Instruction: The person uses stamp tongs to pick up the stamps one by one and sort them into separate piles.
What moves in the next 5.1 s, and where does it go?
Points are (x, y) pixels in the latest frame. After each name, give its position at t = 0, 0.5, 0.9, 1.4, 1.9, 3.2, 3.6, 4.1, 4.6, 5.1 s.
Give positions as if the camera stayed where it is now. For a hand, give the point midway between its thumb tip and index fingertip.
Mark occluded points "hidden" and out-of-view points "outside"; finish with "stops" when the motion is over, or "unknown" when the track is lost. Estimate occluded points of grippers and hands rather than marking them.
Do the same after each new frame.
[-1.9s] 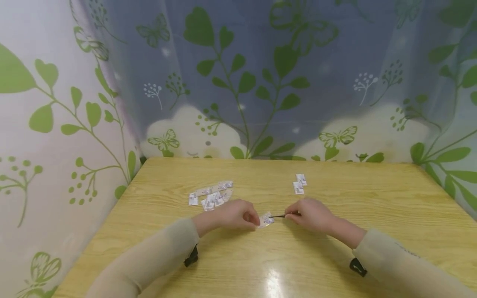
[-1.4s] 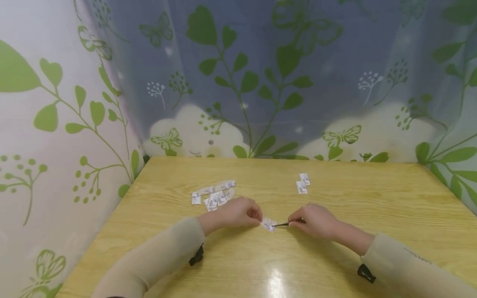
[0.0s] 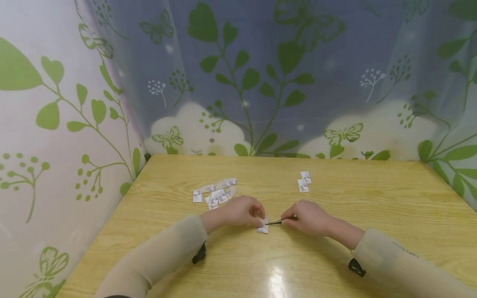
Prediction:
metal stamp tongs: (278, 222) (279, 219) (280, 218) (302, 204) (332, 192) (359, 180) (358, 177) (359, 176) (359, 177) (362, 174)
small pinkish printed stamp: (263, 227) (264, 226) (266, 226) (285, 209) (313, 193) (343, 182) stops
left hand: (262, 219) (262, 220) (261, 219) (229, 196) (213, 196) stops
right hand: (279, 218) (281, 216) (282, 215) (303, 202) (332, 190) (356, 179) (355, 177) stops

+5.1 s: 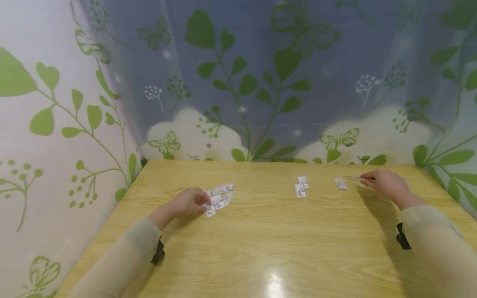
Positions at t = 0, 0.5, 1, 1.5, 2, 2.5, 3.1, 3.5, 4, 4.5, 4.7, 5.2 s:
metal stamp tongs: (359, 178) (314, 175) (269, 184) (243, 191) (232, 199) (229, 200) (225, 199) (226, 198) (229, 197) (257, 198) (273, 207) (284, 222)
small white printed stamp: (216, 199) (216, 199) (216, 199) (216, 199) (216, 199) (216, 199) (214, 199) (215, 198) (217, 197) (240, 200) (254, 211) (267, 225)
left hand: (210, 204) (210, 205) (211, 204) (211, 204) (210, 203) (209, 204) (209, 204) (209, 204) (210, 202) (228, 200) (243, 206) (261, 220)
right hand: (352, 178) (311, 175) (269, 182) (246, 189) (233, 198) (230, 198) (228, 198) (229, 198) (233, 197) (259, 196) (274, 205) (285, 219)

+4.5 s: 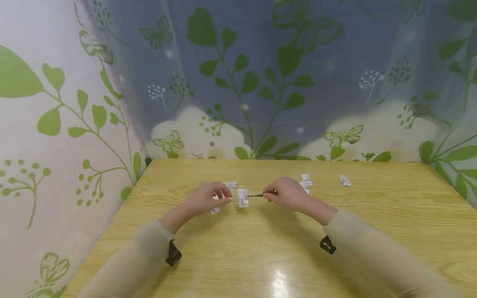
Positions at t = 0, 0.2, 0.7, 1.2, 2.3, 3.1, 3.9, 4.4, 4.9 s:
metal stamp tongs: (260, 195) (276, 205) (288, 219) (287, 219) (316, 197) (334, 184) (333, 183) (309, 183) (264, 192)
small white printed stamp: (244, 198) (257, 208) (271, 223) (271, 223) (297, 200) (316, 187) (311, 188) stops
left hand: (232, 198) (246, 203) (264, 218) (266, 220) (214, 199) (214, 203) stops
right hand: (263, 194) (277, 203) (288, 217) (288, 216) (314, 195) (332, 183) (330, 182) (308, 183) (265, 189)

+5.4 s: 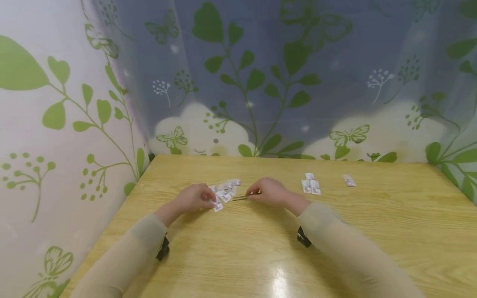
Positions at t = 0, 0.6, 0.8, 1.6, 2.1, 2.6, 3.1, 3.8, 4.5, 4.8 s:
metal stamp tongs: (245, 197) (232, 200) (230, 198) (227, 200) (228, 199) (232, 202) (231, 201) (232, 204) (228, 201) (230, 201)
right hand: (247, 195) (235, 197) (232, 196) (231, 197) (232, 196) (234, 199) stops

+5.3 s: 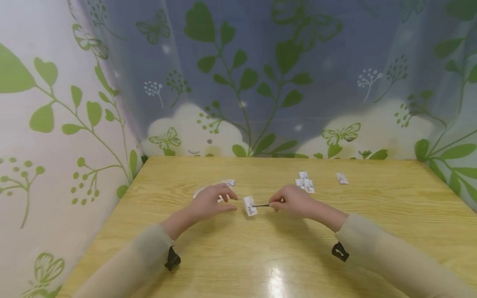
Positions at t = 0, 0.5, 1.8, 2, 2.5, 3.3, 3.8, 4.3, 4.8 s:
metal stamp tongs: (267, 205) (286, 220) (287, 218) (289, 218) (309, 206) (328, 177) (331, 176) (327, 177) (333, 177)
small white printed stamp: (250, 206) (270, 220) (272, 222) (274, 222) (291, 208) (310, 178) (315, 179) stops
left hand: (237, 201) (265, 217) (267, 220) (262, 216) (231, 195) (219, 194) stops
right hand: (268, 202) (287, 218) (288, 217) (290, 214) (308, 203) (327, 177) (329, 175) (325, 177) (330, 175)

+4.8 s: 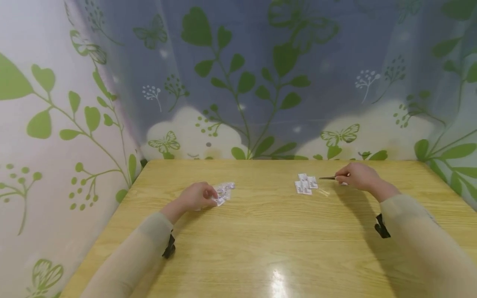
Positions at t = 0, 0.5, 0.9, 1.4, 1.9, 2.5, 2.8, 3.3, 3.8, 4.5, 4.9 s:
metal stamp tongs: (333, 178) (308, 175) (278, 179) (252, 186) (235, 193) (231, 194) (230, 194) (234, 196) (258, 197) (278, 220) (278, 222)
small white printed stamp: (219, 200) (219, 200) (219, 200) (219, 200) (219, 200) (219, 200) (219, 200) (222, 199) (244, 198) (263, 221) (263, 222)
right hand: (330, 176) (307, 173) (278, 177) (254, 184) (237, 191) (234, 192) (233, 193) (239, 193) (262, 195) (280, 218) (280, 220)

